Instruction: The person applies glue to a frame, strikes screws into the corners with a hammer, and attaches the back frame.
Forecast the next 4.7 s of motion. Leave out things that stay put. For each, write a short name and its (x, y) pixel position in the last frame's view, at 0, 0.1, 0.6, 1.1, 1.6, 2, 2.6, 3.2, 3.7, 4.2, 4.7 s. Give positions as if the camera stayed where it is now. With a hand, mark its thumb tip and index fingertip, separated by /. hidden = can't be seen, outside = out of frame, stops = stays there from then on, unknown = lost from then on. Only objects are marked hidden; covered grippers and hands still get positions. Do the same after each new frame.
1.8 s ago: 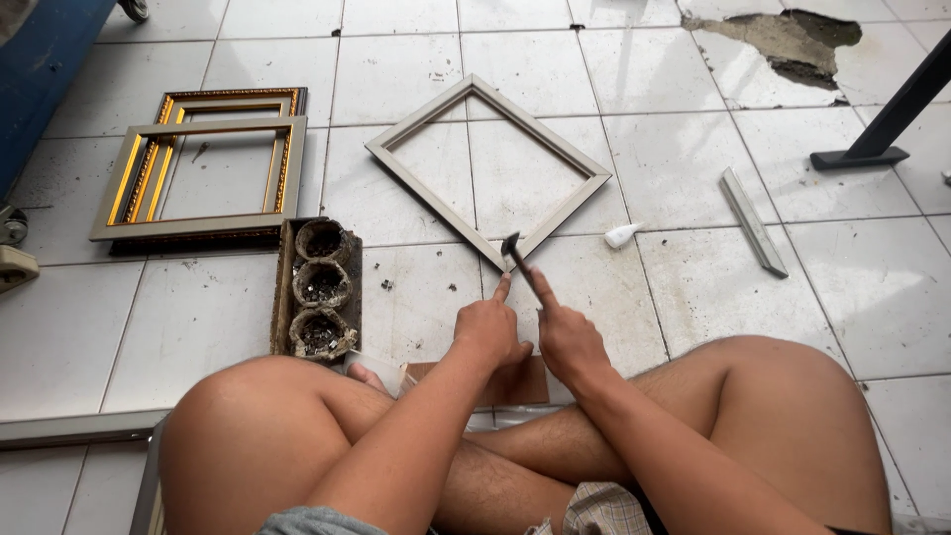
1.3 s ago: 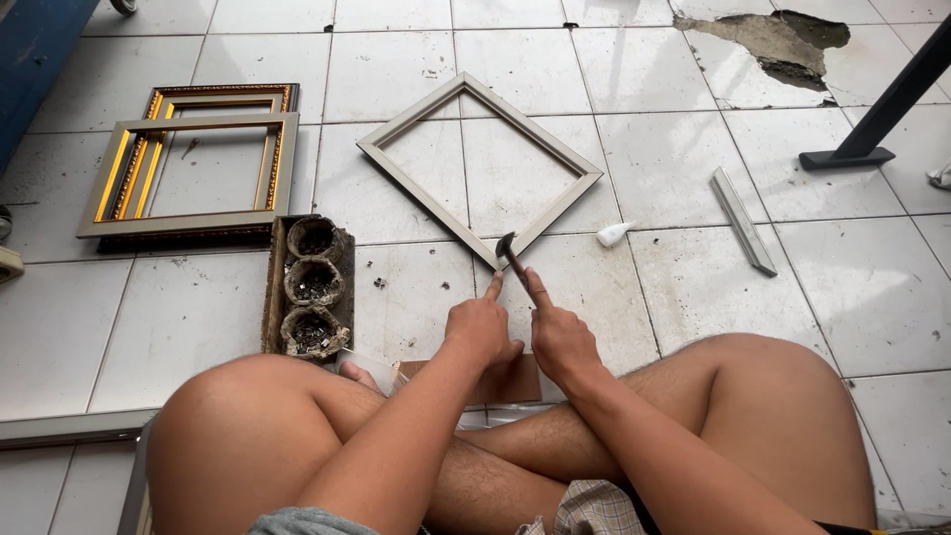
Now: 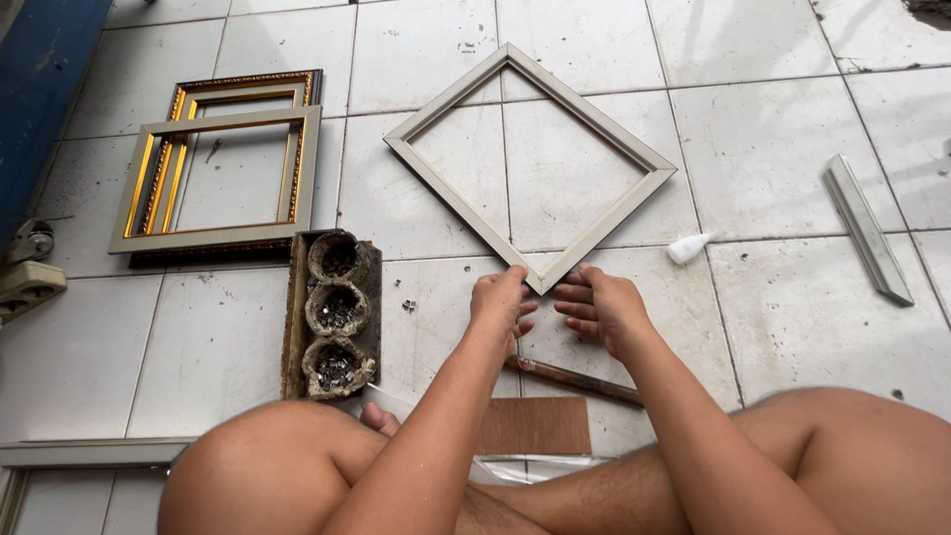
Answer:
light grey picture frame: (529, 163) (530, 160) (560, 183) (550, 217) (521, 200) (533, 190) (543, 176) (516, 195) stops
left hand: (527, 272)/(510, 280) (531, 269)/(514, 280) (537, 284)/(531, 295) (425, 258)/(443, 275) (506, 289)/(497, 280) (538, 287)/(516, 290) (513, 293)/(481, 276) (399, 294)/(392, 302) (396, 300)/(402, 315) (402, 295)/(412, 303) (473, 286)/(462, 267)
right hand: (582, 269)/(570, 279) (579, 265)/(569, 278) (595, 246)/(588, 257) (667, 287)/(642, 298) (588, 302)/(574, 313) (558, 287)/(560, 316) (558, 290)/(552, 304) (574, 315)/(566, 320) (590, 357)/(596, 337) (596, 359)/(601, 344) (550, 322)/(544, 312)

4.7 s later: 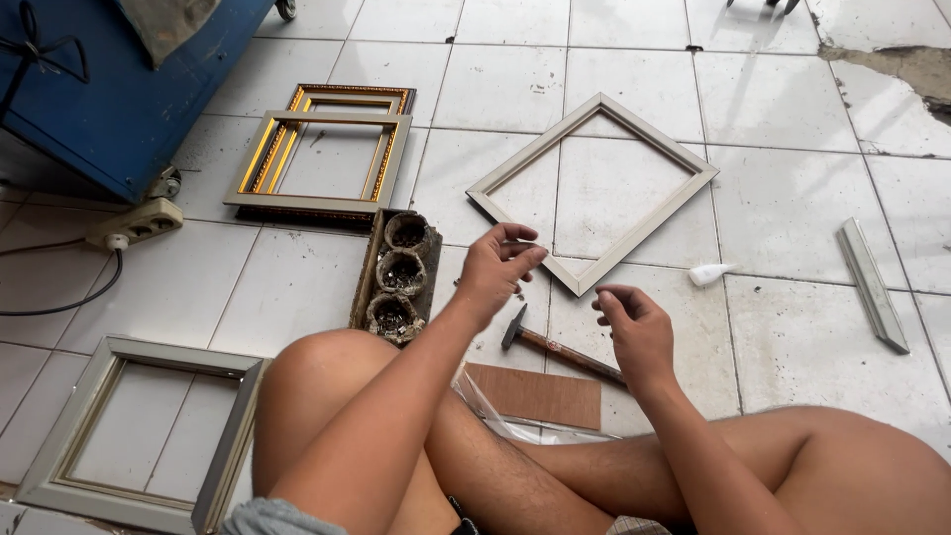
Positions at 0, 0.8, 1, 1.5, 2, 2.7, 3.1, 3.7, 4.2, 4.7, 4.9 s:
left hand: (543, 253)/(534, 238) (568, 279)/(568, 262) (562, 276)/(567, 258) (549, 350)/(562, 317) (554, 351)/(565, 312) (557, 351)/(567, 315) (557, 351)/(566, 313) (558, 349)/(566, 314) (559, 349)/(568, 311) (550, 330)/(549, 306) (528, 319)/(521, 304)
right hand: (604, 295)/(597, 290) (582, 285)/(582, 273) (578, 280)/(583, 273) (583, 288)/(577, 274) (576, 291)/(573, 279) (574, 294)/(573, 288) (573, 297)/(572, 289) (573, 297)/(572, 289) (574, 296)/(573, 289) (583, 310)/(585, 305) (563, 368)/(576, 357)

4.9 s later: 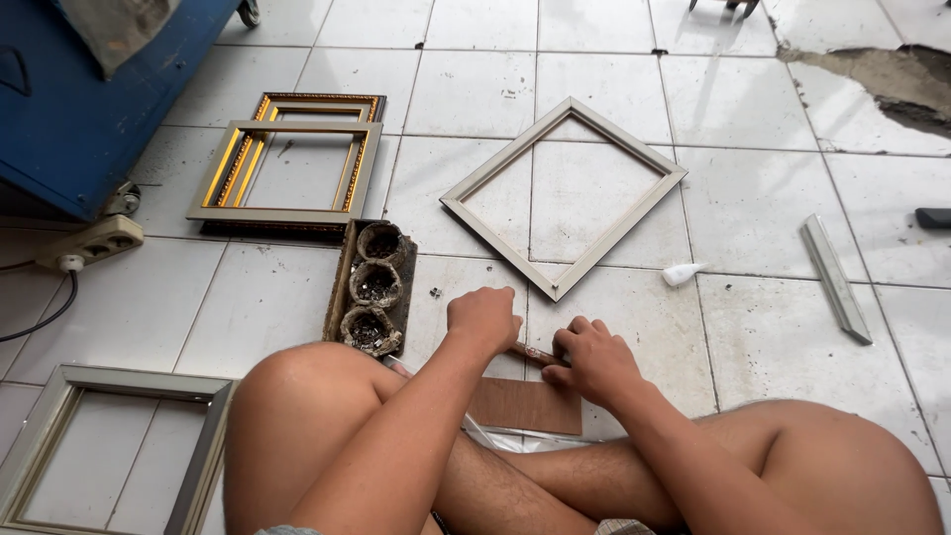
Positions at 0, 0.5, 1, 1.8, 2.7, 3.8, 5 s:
small wooden-handled hammer: (547, 358) (637, 301) (602, 331) (600, 322) (595, 323) (592, 329) (581, 376)
left hand: (513, 318)/(504, 303) (526, 318)/(521, 306) (575, 376)/(578, 333) (580, 387)/(556, 353) (579, 387)/(557, 360) (576, 388)/(558, 369) (546, 286)/(545, 285)
right hand: (549, 365)/(560, 353) (633, 326)/(649, 295) (607, 347)/(607, 316) (602, 339)/(598, 300) (598, 338)/(591, 303) (596, 346)/(594, 317) (568, 313)/(568, 301)

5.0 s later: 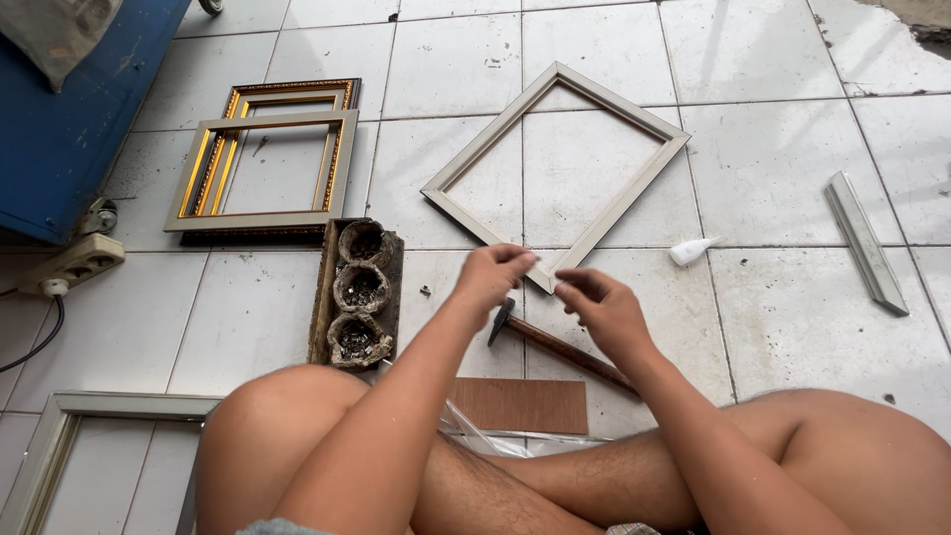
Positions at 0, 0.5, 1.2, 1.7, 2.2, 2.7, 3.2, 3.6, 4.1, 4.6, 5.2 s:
small wooden-handled hammer: (566, 351) (566, 351) (566, 351) (566, 351) (566, 351) (566, 351) (566, 351) (566, 329) (600, 277) (646, 280) (603, 288)
left hand: (534, 259)/(533, 258) (569, 246)/(568, 242) (572, 248)/(571, 247) (539, 280)/(528, 252) (548, 290)/(517, 246) (548, 290)/(519, 246) (547, 288)/(517, 244) (533, 279)/(519, 243) (528, 283)/(520, 274) (575, 339)/(568, 312) (586, 349)/(573, 314)
right hand: (556, 286)/(557, 273) (568, 253)/(569, 246) (567, 249)/(575, 244) (566, 258)/(571, 258) (562, 279)/(557, 271) (559, 281)/(556, 273) (563, 275)/(561, 261) (551, 304)/(559, 301) (601, 282)/(615, 276) (633, 290)/(647, 283) (601, 294)/(601, 268)

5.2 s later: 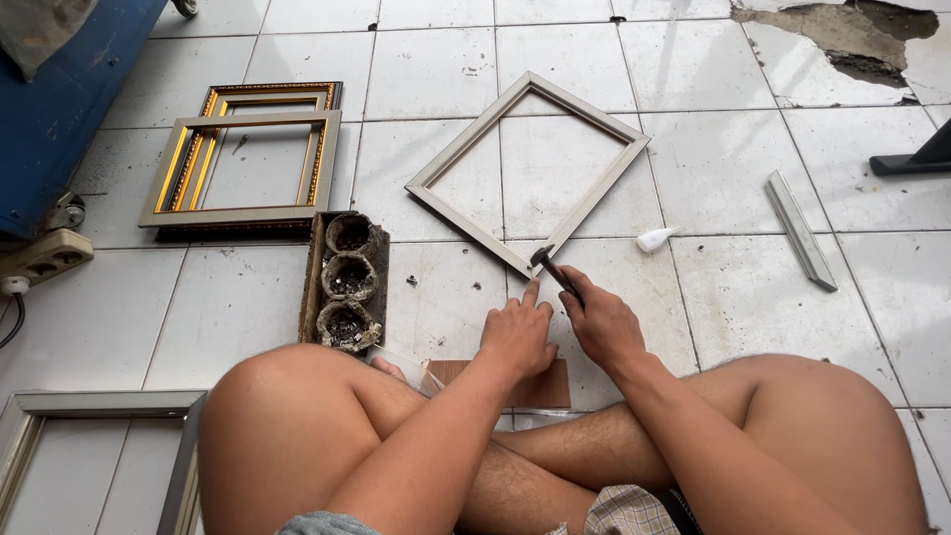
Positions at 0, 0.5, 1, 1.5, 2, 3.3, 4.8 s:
small wooden-handled hammer: (568, 287) (558, 276) (551, 286) (558, 276) (553, 290) (551, 283) (565, 334)
left hand: (554, 348)/(540, 315) (563, 352)/(531, 333) (561, 352)/(527, 334) (563, 355)/(528, 338) (560, 355)/(525, 336) (561, 351)/(527, 335) (531, 254)/(509, 271)
right hand: (566, 294)/(565, 270) (561, 292)/(554, 250) (558, 300)/(545, 266) (561, 291)/(555, 249) (555, 304)/(545, 267) (555, 296)/(548, 261) (519, 267)/(531, 282)

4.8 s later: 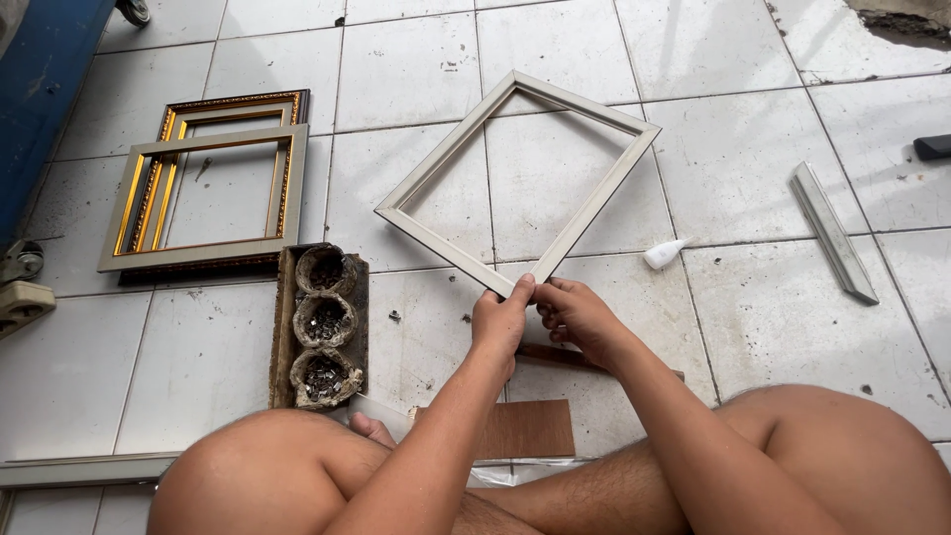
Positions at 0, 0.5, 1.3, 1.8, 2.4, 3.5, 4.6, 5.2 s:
light grey picture frame: (519, 181) (580, 213) (487, 206) (488, 186) stops
left hand: (535, 277)/(513, 290) (474, 273)/(470, 291) (480, 272)/(451, 268) (480, 271)/(490, 286) (330, 264)/(346, 300) (486, 349)/(475, 343) (540, 373)/(529, 340) (538, 375)/(531, 340)
right hand: (522, 290)/(537, 305) (642, 248)/(650, 261) (568, 306)/(556, 332) (555, 306)/(552, 339) (471, 350)/(473, 343) (556, 309)/(561, 289) (524, 294)/(514, 260) (527, 292)/(519, 259)

